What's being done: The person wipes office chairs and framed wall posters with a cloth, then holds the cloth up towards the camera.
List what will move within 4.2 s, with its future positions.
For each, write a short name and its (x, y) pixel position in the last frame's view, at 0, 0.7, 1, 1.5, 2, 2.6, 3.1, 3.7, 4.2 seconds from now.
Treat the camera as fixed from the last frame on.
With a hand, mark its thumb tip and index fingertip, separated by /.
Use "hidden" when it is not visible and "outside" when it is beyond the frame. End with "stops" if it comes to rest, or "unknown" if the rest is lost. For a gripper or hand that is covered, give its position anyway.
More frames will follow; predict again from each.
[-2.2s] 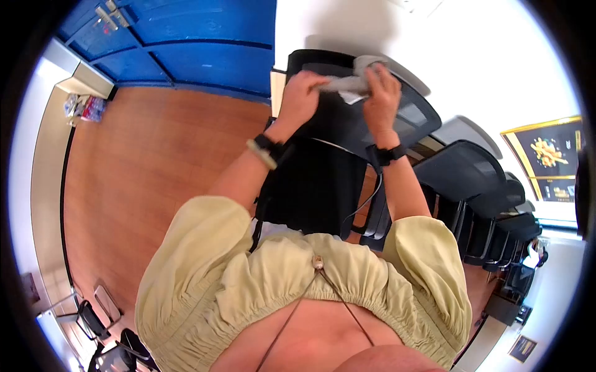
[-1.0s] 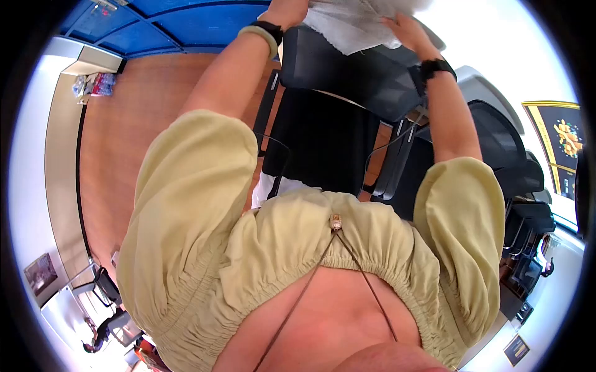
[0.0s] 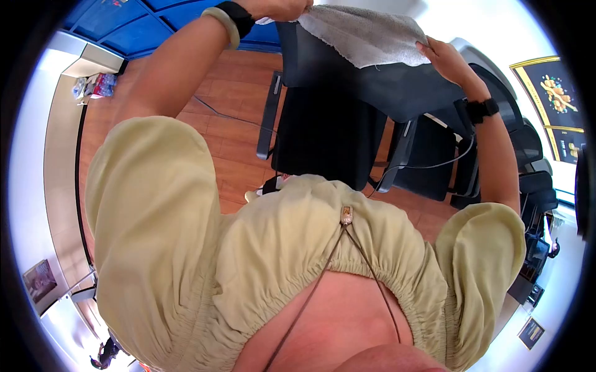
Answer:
grey cleaning cloth: (365, 37) (353, 129) (344, 158) (365, 131) (356, 166) (338, 153) (346, 149) (316, 146) (297, 174)
black mesh-back office chair: (343, 93) (337, 164) (333, 143) (324, 184) (330, 196) (324, 197) (329, 194) (319, 190) (322, 199)
left hand: (291, 16)/(292, 15) (270, 94)/(255, 89) (280, 124)/(264, 121) (317, 104)/(309, 103) (339, 175)/(329, 171) (333, 163)/(321, 160) (336, 158)/(340, 144) (298, 148)/(301, 146) (277, 165)/(281, 175)
right hand: (416, 43)/(421, 46) (425, 142)/(428, 143) (403, 169)/(409, 174) (407, 132)/(412, 130) (380, 188)/(385, 188) (336, 166)/(345, 167) (342, 158)/(348, 162) (317, 154)/(318, 146) (321, 180)/(305, 178)

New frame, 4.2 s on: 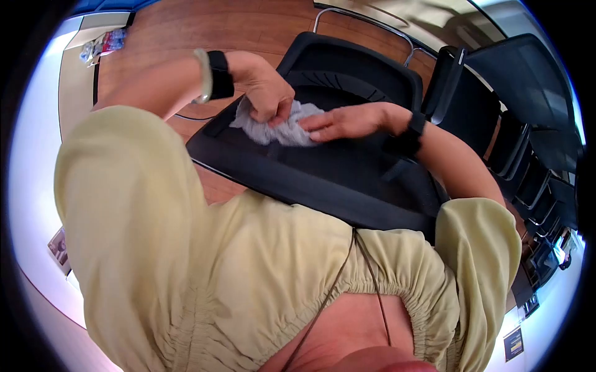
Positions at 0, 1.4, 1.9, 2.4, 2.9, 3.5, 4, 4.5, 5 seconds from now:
grey cleaning cloth: (284, 127) (381, 171) (317, 165) (380, 132) (397, 100) (329, 71) (401, 57) (363, 47) (279, 26)
black mesh-back office chair: (331, 149) (331, 168) (342, 138) (343, 157) (343, 153) (337, 147) (346, 136) (342, 140) (335, 138)
left hand: (258, 117)/(266, 127) (349, 166)/(363, 176) (268, 163)/(293, 175) (353, 120)/(361, 123) (375, 88)/(388, 91) (305, 83)/(304, 77) (374, 48)/(389, 47) (329, 39)/(329, 39) (278, 47)/(275, 48)
right hand: (311, 138)/(297, 131) (400, 196)/(409, 193) (352, 193)/(350, 185) (411, 144)/(407, 139) (423, 106)/(418, 99) (343, 88)/(337, 84) (425, 68)/(421, 62) (386, 72)/(381, 51) (383, 66)/(378, 47)

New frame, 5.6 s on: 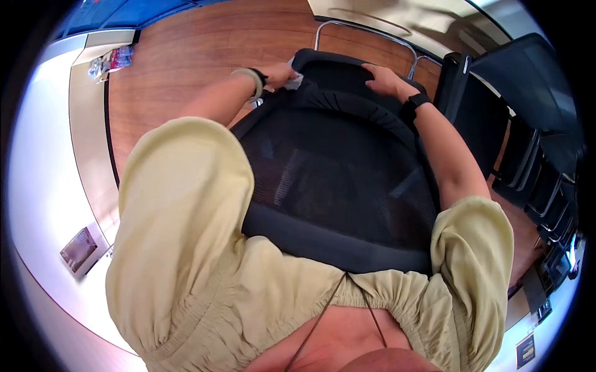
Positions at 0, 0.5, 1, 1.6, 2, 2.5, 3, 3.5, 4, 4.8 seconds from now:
grey cleaning cloth: (294, 78) (287, 73) (272, 96) (224, 162) (359, 241) (418, 274) (410, 138) (417, 104) (432, 128) (463, 226)
black mesh-back office chair: (337, 160) (336, 162) (330, 164) (323, 179) (380, 247) (367, 242) (381, 179) (370, 160) (377, 153) (378, 210)
left hand: (285, 82)/(294, 82) (276, 75)/(279, 77) (254, 107)/(257, 109) (184, 204)/(175, 204) (331, 269)/(340, 276) (422, 280)/(425, 281) (351, 268)/(383, 231) (369, 257)/(363, 210) (379, 237)/(364, 189) (397, 208)/(386, 167)
right hand: (370, 82)/(363, 64) (364, 92)/(360, 73) (336, 110)/(321, 86) (397, 131)/(371, 105) (421, 213)/(373, 182) (441, 264)/(430, 238) (430, 154)/(428, 144) (420, 127)/(429, 127) (447, 154)/(445, 152) (457, 284)/(470, 265)

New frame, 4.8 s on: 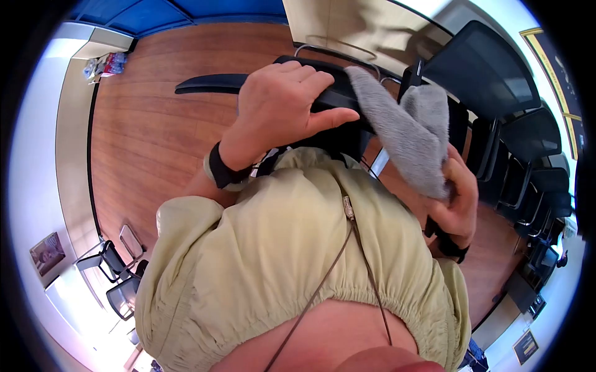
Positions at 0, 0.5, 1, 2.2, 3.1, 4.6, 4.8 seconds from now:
grey cleaning cloth: (410, 135) (375, 96) (381, 81) (381, 80) (377, 72) (390, 65) (389, 66)
black mesh-back office chair: (331, 116) (285, 105) (288, 87) (284, 93) (283, 57) (312, 77) (313, 82)
left hand: (345, 113)/(330, 79) (263, 46)/(273, 1) unknown
right hand: (428, 199)/(432, 171) (389, 133)/(404, 126) (396, 114)/(413, 113) (390, 120)/(415, 119) (395, 113)/(421, 73) (401, 98)/(425, 99) (399, 100)/(424, 101)

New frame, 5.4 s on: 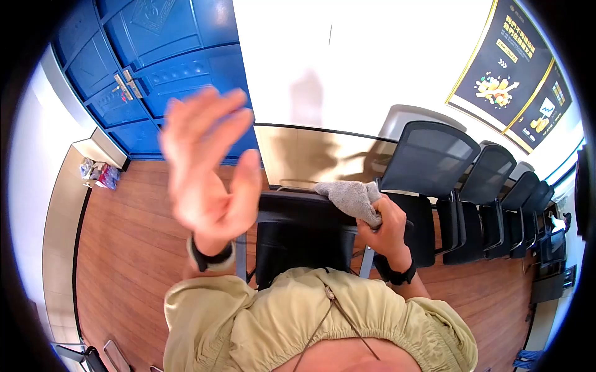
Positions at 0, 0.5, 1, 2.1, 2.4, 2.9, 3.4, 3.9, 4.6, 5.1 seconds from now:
grey cleaning cloth: (353, 199) (352, 163) (354, 134) (348, 99) (347, 97) stops
black mesh-back office chair: (303, 226) (303, 211) (300, 195) (325, 162) (322, 159) stops
left hand: (258, 158)/(246, 114) (305, 169)/(287, 159) (309, 138)/(293, 132) (316, 102)/(304, 99) (315, 100)/(304, 96) (315, 100)/(304, 94) (306, 112)/(300, 92) stops
right hand: (362, 217)/(375, 212) (360, 177)/(371, 172) (357, 145)/(368, 139) (352, 108)/(358, 104) (349, 104)/(355, 101) stops

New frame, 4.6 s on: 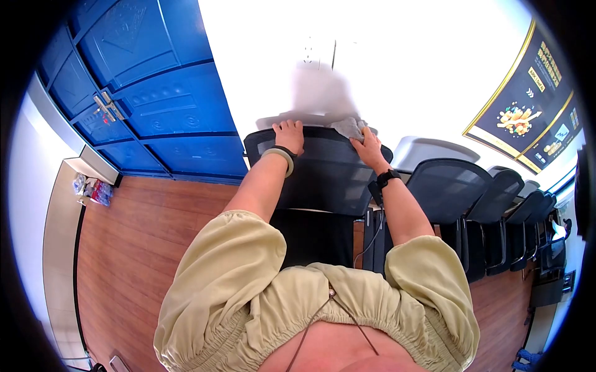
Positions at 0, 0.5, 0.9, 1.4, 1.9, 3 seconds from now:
grey cleaning cloth: (348, 128) (348, 128) (348, 128) (349, 128) (322, 162) (332, 189)
left hand: (300, 151)/(295, 125) (300, 151)/(295, 126) (300, 150)/(295, 126) (302, 152)/(295, 124) (326, 165)/(328, 166) (331, 166)/(346, 158)
right hand: (351, 139)/(359, 135) (351, 140)/(359, 134) (351, 140)/(359, 134) (351, 139)/(358, 134) (324, 185)/(324, 180) (343, 201)/(349, 183)

